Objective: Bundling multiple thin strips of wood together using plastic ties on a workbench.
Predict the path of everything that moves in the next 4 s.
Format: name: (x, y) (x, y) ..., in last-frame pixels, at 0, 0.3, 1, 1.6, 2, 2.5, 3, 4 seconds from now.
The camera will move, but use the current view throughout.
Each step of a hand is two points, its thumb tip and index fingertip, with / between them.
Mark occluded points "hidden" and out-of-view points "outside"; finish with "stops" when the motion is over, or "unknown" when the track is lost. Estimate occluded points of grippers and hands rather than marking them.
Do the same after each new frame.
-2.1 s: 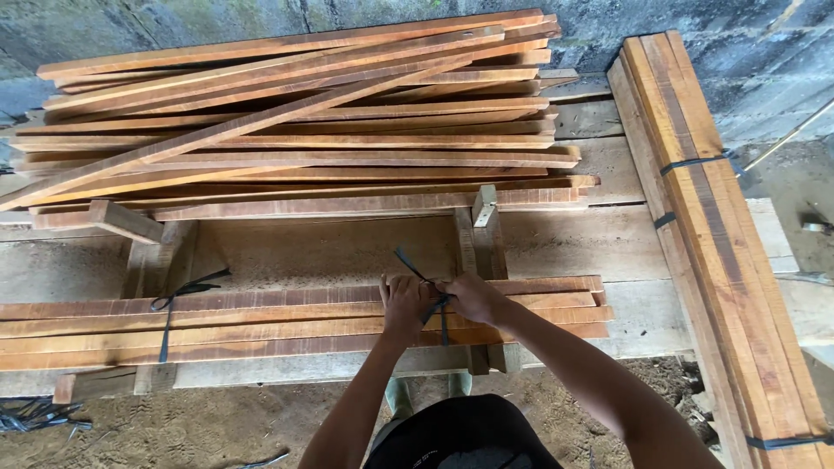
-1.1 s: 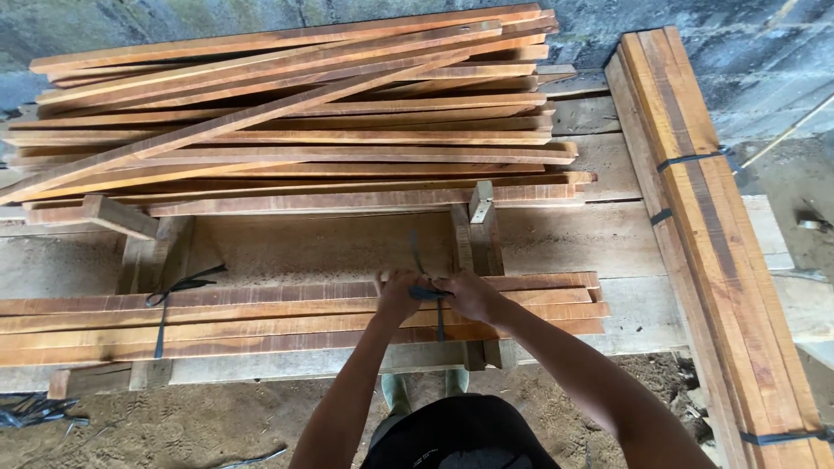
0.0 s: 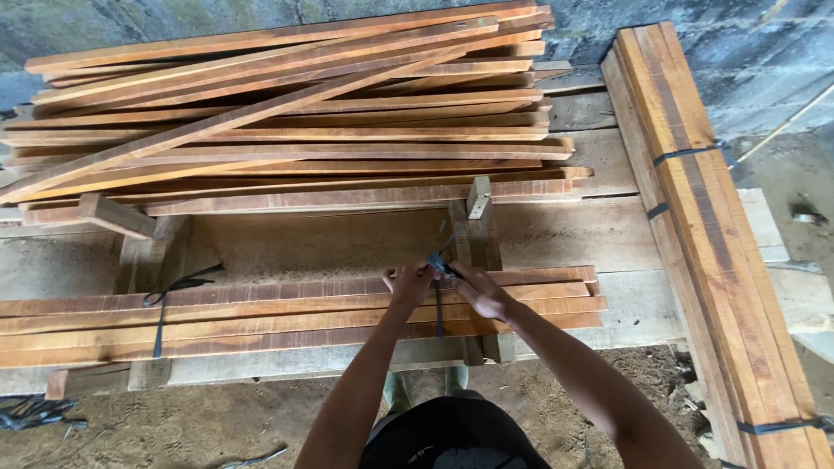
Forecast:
left hand: (435, 269)/(434, 276) (440, 271)/(430, 260) (441, 269)/(436, 269) (440, 275)/(433, 273) (438, 284)/(425, 269) (433, 282)/(420, 278) (431, 279)/(416, 276) (435, 280)/(428, 277)
right hand: (453, 280)/(444, 276) (458, 248)/(454, 261) (436, 243)/(437, 241) (441, 283)/(439, 267) (442, 285)/(440, 270) (439, 288)/(436, 275) (438, 277)/(436, 277) (438, 272)/(441, 277)

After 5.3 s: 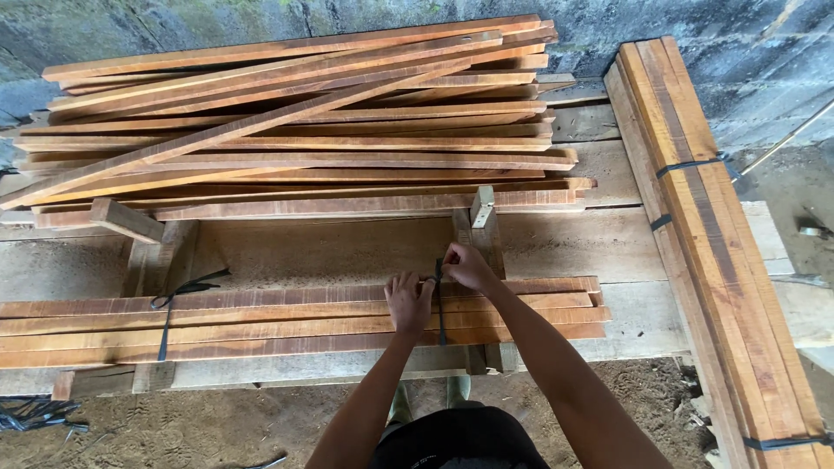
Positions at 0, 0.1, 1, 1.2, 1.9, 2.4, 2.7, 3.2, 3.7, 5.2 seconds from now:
tied bundle of wood strips: (297, 320) (297, 320) (295, 323) (295, 323) (290, 321) (291, 332) (290, 338) (286, 338) (279, 334) (275, 328)
black plastic tie: (439, 283) (439, 281) (440, 293) (440, 322) (446, 262) (440, 274) (440, 291) (425, 322) (407, 322) (406, 316)
left hand: (431, 281)/(427, 281) (429, 283)/(427, 286) (414, 294)/(416, 289) (372, 283)/(370, 278) (349, 287)/(343, 285) (347, 332)/(334, 300) (348, 368)/(328, 331) (311, 364)/(310, 326) (247, 375)/(240, 316) (242, 370)/(240, 312)
right hand: (442, 268)/(447, 265) (442, 262)/(449, 263) (443, 246)/(447, 237) (410, 254)/(423, 258) (393, 287)/(401, 289) (392, 327)/(405, 295) (394, 344)/(410, 311) (333, 341)/(362, 304) (313, 326)/(338, 287) (314, 329)/(332, 293)

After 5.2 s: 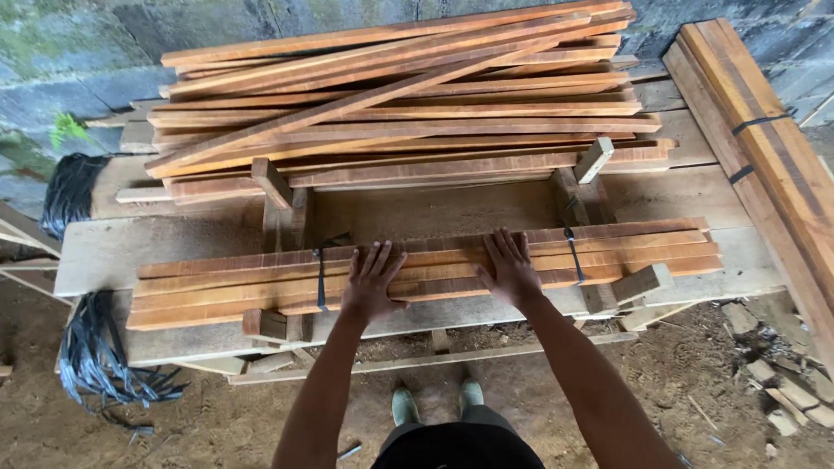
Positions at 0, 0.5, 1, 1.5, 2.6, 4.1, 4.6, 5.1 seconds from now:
tied bundle of wood strips: (438, 268) (432, 270) (433, 260) (429, 229) (427, 227) (430, 231) (442, 230) (472, 222)
black plastic tie: (571, 242) (565, 237) (567, 212) hidden (570, 212) (572, 218) (572, 219) hidden
left hand: (407, 311)/(404, 256) (335, 295)/(368, 263) (340, 286)/(370, 243) (347, 257)/(334, 217) (428, 242)/(406, 210) (437, 246)/(418, 217) (532, 236)/(520, 209) (590, 226)/(580, 191)
right hand: (476, 267)/(489, 233) (549, 272)/(533, 239) (557, 262)/(529, 226) (541, 231)/(546, 192) (473, 236)/(490, 209) (483, 241)/(493, 215) (584, 232)/(577, 204) (665, 219)/(665, 194)

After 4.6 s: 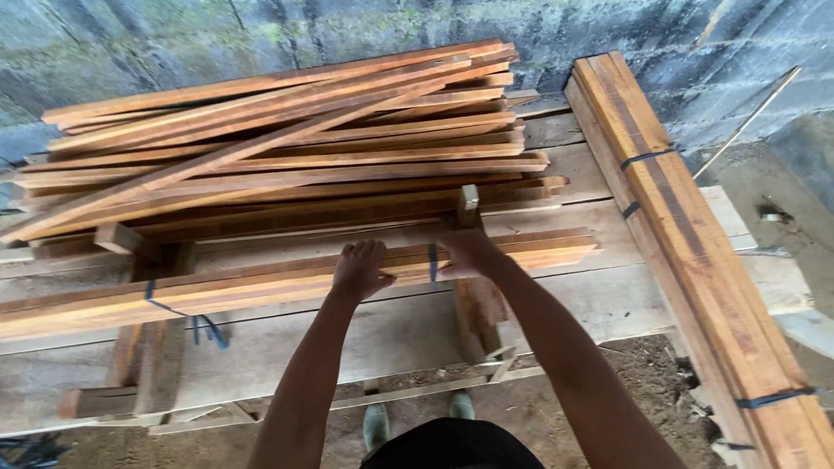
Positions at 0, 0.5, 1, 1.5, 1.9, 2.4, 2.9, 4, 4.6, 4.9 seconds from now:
tied bundle of wood strips: (287, 281) (312, 273) (315, 272) (314, 270) (310, 272) (297, 281) (285, 286) (266, 287) (278, 291) (256, 291)
black plastic tie: (433, 262) hidden hidden hidden hidden hidden (415, 294) (396, 295) (390, 274) (355, 276)
left hand: (394, 281)/(381, 253) (460, 266)/(447, 230) (464, 268)/(452, 232) (464, 267)/(451, 232) (464, 265)/(454, 228) (356, 287)/(348, 252) (272, 306)/(250, 275) (266, 304)/(246, 267) (228, 296)/(235, 275) (113, 328)/(104, 286)
right hand: (441, 276)/(436, 246) (524, 260)/(526, 232) (526, 259)/(523, 229) (520, 258)/(527, 235) (514, 257)/(524, 235) (418, 280)/(424, 254) (364, 291)/(376, 261) (347, 294)/(362, 265) (226, 311)/(232, 282) (214, 309)/(220, 278)

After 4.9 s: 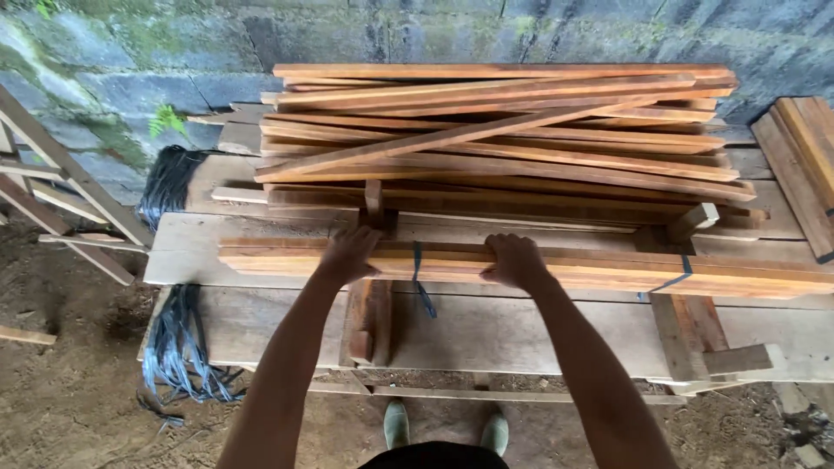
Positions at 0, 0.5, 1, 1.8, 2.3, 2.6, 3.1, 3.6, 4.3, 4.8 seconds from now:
tied bundle of wood strips: (534, 267) (538, 268) (535, 267) (542, 268) (538, 266) (531, 264) (504, 265) (499, 264) (512, 258) (509, 260)
black plastic tie: (685, 270) (682, 270) (677, 267) (682, 268) (676, 268) (661, 263) (612, 263) (603, 261) (620, 258) (615, 258)
left hand: (380, 276)/(384, 236) (378, 278)/(375, 243) (375, 279)/(369, 245) (374, 274)/(370, 241) (375, 272)/(373, 238) (371, 273)/(372, 240) (285, 247)/(294, 244) (222, 224)/(262, 236) (233, 251)/(249, 241) (231, 251)/(245, 246)
right hand: (483, 276)/(490, 248) (463, 279)/(474, 254) (460, 277)/(471, 253) (459, 275)/(470, 252) (450, 277)/(469, 255) (405, 274)/(426, 257) (338, 275)/(350, 242) (290, 273)/(309, 250) (283, 269)/(309, 235) (285, 267)/(312, 234)

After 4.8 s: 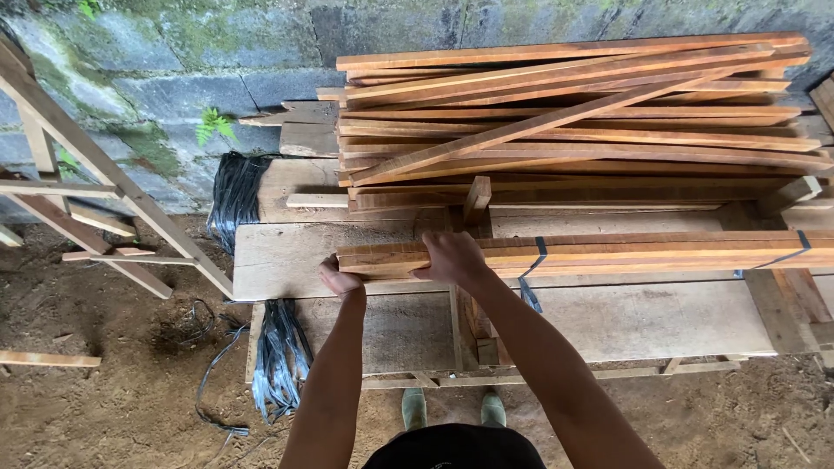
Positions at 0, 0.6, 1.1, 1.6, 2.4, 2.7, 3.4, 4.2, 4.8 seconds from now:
tied bundle of wood strips: (654, 251) (652, 250) (651, 251) (655, 252) (674, 256) (679, 256) (676, 253) (679, 251) (672, 250)
black plastic tie: (803, 244) (799, 241) (796, 243) (809, 245) outside outside outside outside outside
left hand: (321, 263)/(331, 256) (324, 262)/(336, 248) (329, 257)/(328, 248) (322, 257)/(334, 247) (501, 242)/(473, 227) (570, 274)/(535, 231) (538, 275)/(535, 233) (573, 268)/(576, 233) (603, 265)/(605, 234)
right hand: (412, 277)/(433, 240) (410, 276)/(429, 241) (402, 273)/(430, 245) (405, 274)/(425, 242) (581, 272)/(587, 241) (616, 274)/(628, 244) (620, 269)/(631, 240) (619, 268)/(625, 234) (724, 261)/(727, 234)

